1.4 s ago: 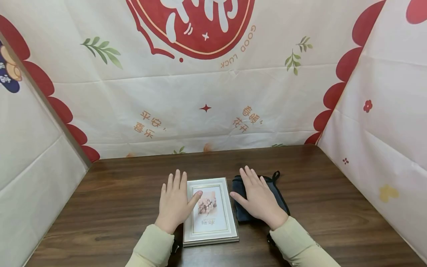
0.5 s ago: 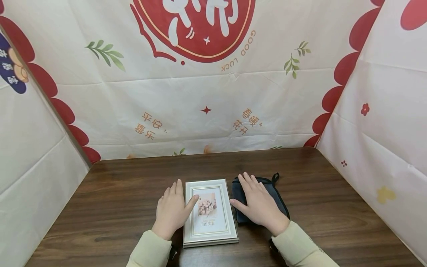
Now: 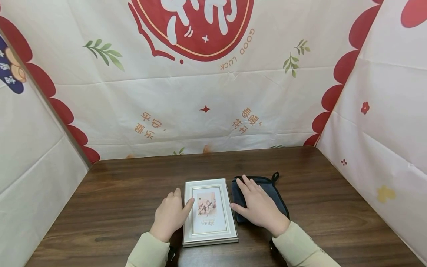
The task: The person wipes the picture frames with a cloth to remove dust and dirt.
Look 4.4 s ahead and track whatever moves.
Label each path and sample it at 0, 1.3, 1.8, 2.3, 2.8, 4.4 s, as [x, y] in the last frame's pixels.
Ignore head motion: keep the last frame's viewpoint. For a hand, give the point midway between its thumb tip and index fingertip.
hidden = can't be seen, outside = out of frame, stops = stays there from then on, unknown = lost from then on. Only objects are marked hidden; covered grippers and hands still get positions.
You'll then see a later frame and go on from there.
left hand: [192, 195] [192, 213] [190, 217] stops
right hand: [241, 192] [243, 209] [244, 212] [246, 212] [245, 209] [242, 199]

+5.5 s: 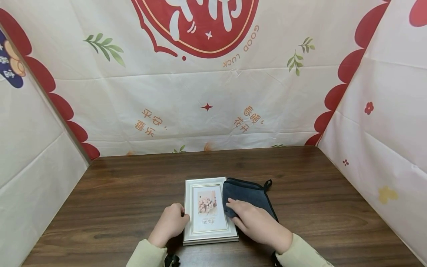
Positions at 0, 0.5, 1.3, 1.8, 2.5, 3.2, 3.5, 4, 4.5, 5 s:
dark blue cleaning cloth: [250, 202] [247, 202] [246, 200] [246, 198] [245, 196] [244, 195] [244, 194] [244, 192] stops

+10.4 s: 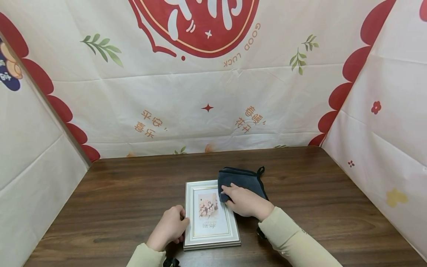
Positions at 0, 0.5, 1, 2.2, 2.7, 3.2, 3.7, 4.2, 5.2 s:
dark blue cleaning cloth: [243, 188] [242, 188] [243, 189] [243, 191] [243, 192] [244, 193] [244, 193] [245, 195] [246, 197]
right hand: [230, 195] [231, 197] [231, 198] [232, 201] [232, 203] [232, 203] [233, 204] [233, 205] [233, 208]

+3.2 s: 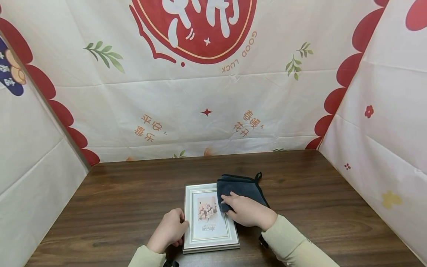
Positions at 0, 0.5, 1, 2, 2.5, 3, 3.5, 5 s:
dark blue cleaning cloth: [242, 195] [242, 196] [243, 197] [244, 199] [244, 200] [243, 200] [244, 201] [246, 206]
right hand: [231, 205] [231, 206] [231, 207] [232, 210] [232, 212] [232, 212] [232, 213] [234, 219]

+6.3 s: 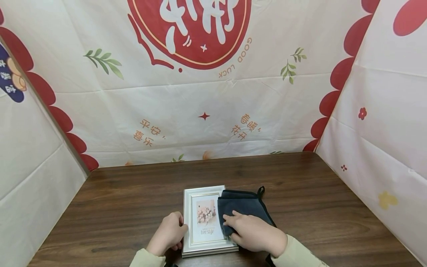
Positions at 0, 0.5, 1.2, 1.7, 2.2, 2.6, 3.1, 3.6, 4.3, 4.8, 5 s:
dark blue cleaning cloth: [246, 213] [247, 214] [247, 217] [248, 220] [249, 222] [249, 223] [250, 226] [251, 227] [249, 228] stops
right hand: [233, 228] [233, 231] [233, 236] [234, 238] [234, 239] [234, 242] [234, 246] [234, 248] [232, 248] stops

